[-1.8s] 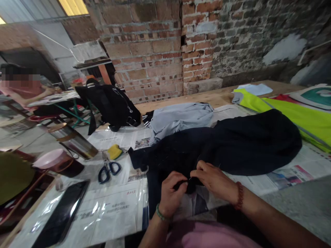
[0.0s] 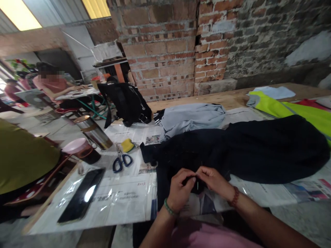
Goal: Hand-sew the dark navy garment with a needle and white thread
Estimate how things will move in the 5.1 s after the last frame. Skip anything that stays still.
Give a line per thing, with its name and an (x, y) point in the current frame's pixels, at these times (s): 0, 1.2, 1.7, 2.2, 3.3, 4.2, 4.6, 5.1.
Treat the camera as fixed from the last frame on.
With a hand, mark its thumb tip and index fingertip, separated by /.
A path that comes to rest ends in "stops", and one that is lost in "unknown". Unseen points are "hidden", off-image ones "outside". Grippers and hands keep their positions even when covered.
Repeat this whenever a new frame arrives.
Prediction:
dark navy garment: (226, 149) (227, 156) (227, 156) (227, 155) (222, 147) (224, 142) stops
needle with white thread: (198, 183) (201, 189) (201, 190) (202, 189) (187, 160) (192, 153) (194, 153) (201, 137)
left hand: (193, 179)/(197, 177) (100, 186)/(86, 179) (191, 206)/(189, 181) (198, 199)/(199, 177) (186, 158)/(185, 159) (188, 156)/(186, 156) (190, 157)/(189, 158) (188, 157)/(187, 157)
right hand: (196, 173)/(200, 180) (199, 179)/(202, 186) (198, 179)/(202, 186) (200, 177)/(205, 185) (193, 167)/(189, 156) (195, 157)/(192, 154) (194, 148)/(194, 153) (203, 130)/(202, 135)

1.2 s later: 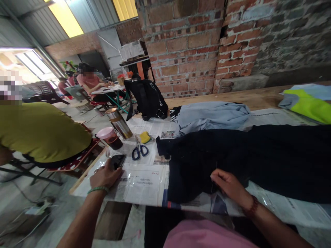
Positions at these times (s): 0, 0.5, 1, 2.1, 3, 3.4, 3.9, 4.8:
dark navy garment: (246, 157) (246, 157) (246, 156) (240, 147) (244, 142) stops
needle with white thread: (212, 185) (212, 186) (214, 186) (200, 155) (206, 149) (208, 150) (218, 134) (236, 98)
left hand: (122, 167)/(112, 159) (201, 199)/(201, 175) (208, 194)/(211, 174) (200, 153)/(198, 155) (201, 151)/(200, 152) (204, 153)/(202, 154) (202, 153)/(200, 152) (200, 152)/(199, 152)
right hand: (211, 175)/(213, 183) (211, 175)/(213, 183) (212, 174)/(217, 183) (206, 163)/(203, 152) (209, 153)/(206, 150) (208, 145)/(209, 150) (221, 128)/(219, 132) (242, 97)/(244, 97)

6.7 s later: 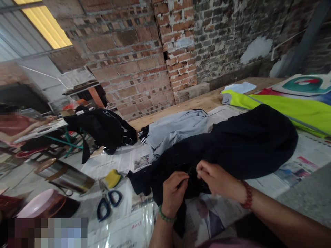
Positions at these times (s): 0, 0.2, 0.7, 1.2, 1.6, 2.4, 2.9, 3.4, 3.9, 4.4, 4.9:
needle with white thread: (197, 170) (189, 159) (194, 177) (188, 173) (191, 165) (190, 124) (193, 111) (183, 141) (185, 169) (184, 170) (186, 155)
left hand: (187, 180)/(192, 180) (187, 180)/(193, 180) (183, 178)/(188, 176) (186, 179)/(191, 178) (188, 178)/(189, 179) (182, 178)/(181, 176) (183, 178)/(182, 177) (182, 177)/(182, 174) (180, 175)/(180, 177) (182, 176)/(183, 177) (183, 175)/(182, 177)
right hand: (199, 172)/(196, 174) (200, 169)/(189, 159) (201, 184)/(195, 185) (188, 173)/(188, 175) (189, 164)/(192, 168) (192, 124)/(193, 123) (197, 112)/(198, 111) (184, 142)/(183, 143) (189, 169)/(184, 174) (188, 172)/(184, 175) (190, 160)/(184, 160)

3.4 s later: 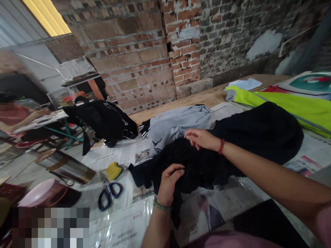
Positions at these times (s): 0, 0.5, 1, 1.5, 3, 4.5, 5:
needle with white thread: (186, 135) (186, 164) (186, 165) (189, 149) (187, 155) (193, 159) (204, 149)
left hand: (184, 171)/(184, 168) (182, 169)/(182, 171) (184, 170)/(184, 171) (185, 169)/(184, 172) (186, 171)/(183, 174) (184, 169)/(184, 169) (186, 176)/(187, 178)
right hand: (187, 137)/(185, 137) (191, 164)/(186, 168) (189, 167)/(185, 170) (192, 155)/(186, 154) (188, 145)/(188, 150) (196, 159)/(193, 161) (206, 149)/(204, 152)

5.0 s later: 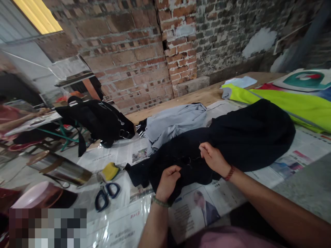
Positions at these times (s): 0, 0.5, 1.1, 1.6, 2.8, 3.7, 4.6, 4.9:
needle with white thread: (200, 147) (202, 143) (256, 113) (188, 171) (187, 169) (185, 165) (186, 134) (188, 114)
left hand: (182, 174)/(183, 176) (187, 171)/(185, 170) (184, 168)/(182, 167) (183, 169)/(181, 166) (185, 171)/(185, 169) (185, 170)/(187, 168) (184, 167)/(184, 165) (182, 166)/(182, 168)
right hand: (201, 148)/(200, 151) (204, 143)/(203, 145) (252, 124)/(250, 122) (192, 176)/(192, 180) (189, 173)/(189, 177) (184, 163)/(185, 166) (186, 134)/(187, 135) (187, 117)/(188, 116)

